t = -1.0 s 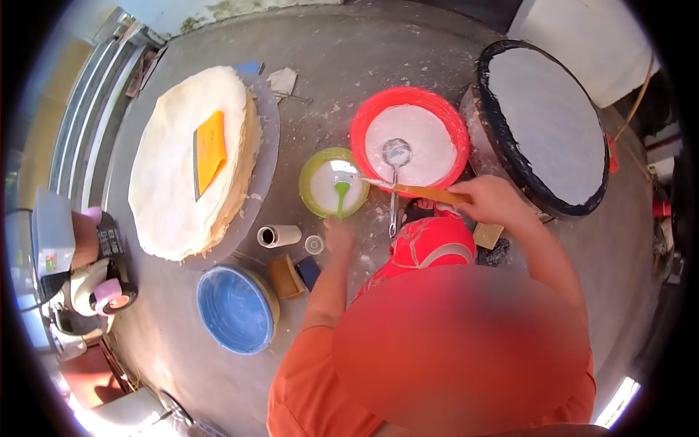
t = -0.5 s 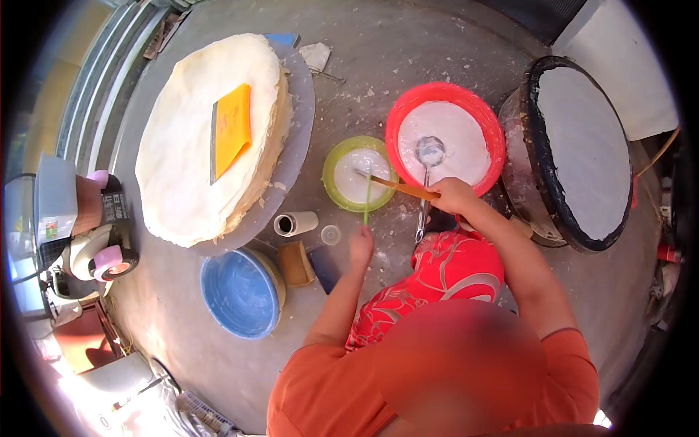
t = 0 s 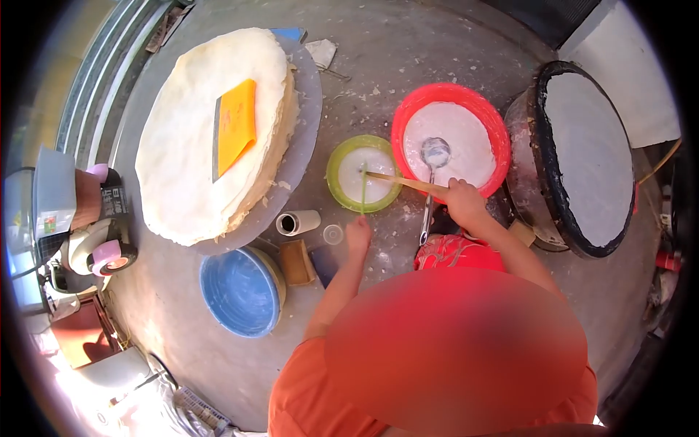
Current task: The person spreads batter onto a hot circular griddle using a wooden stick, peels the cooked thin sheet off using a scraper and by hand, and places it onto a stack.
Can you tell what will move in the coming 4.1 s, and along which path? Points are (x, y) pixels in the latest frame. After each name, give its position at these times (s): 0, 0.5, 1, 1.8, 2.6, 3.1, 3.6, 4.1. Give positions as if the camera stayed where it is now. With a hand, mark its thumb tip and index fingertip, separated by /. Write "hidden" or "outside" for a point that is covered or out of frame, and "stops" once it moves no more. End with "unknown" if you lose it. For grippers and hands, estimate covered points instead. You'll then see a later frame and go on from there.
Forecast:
wooden spreading stick: (408, 182) (465, 160) (476, 162) stops
orange plastic scraper: (234, 127) (234, 127) (234, 127) (329, 93) (621, 267) (639, 199) (638, 145) (603, 83)
left hand: (362, 215)/(364, 220) (374, 217)/(360, 205) (275, 169)/(255, 146) (280, 171)/(289, 161) (515, 285)/(530, 264) (560, 241)/(564, 219) (562, 205)/(561, 185) (548, 205)/(545, 183)
right hand: (448, 203)/(436, 189) (494, 215)/(491, 193) (478, 244)/(481, 228) (510, 266)/(521, 253) (623, 271)/(630, 276) (644, 206)/(651, 206) (642, 153)/(649, 145) (613, 88)/(612, 73)

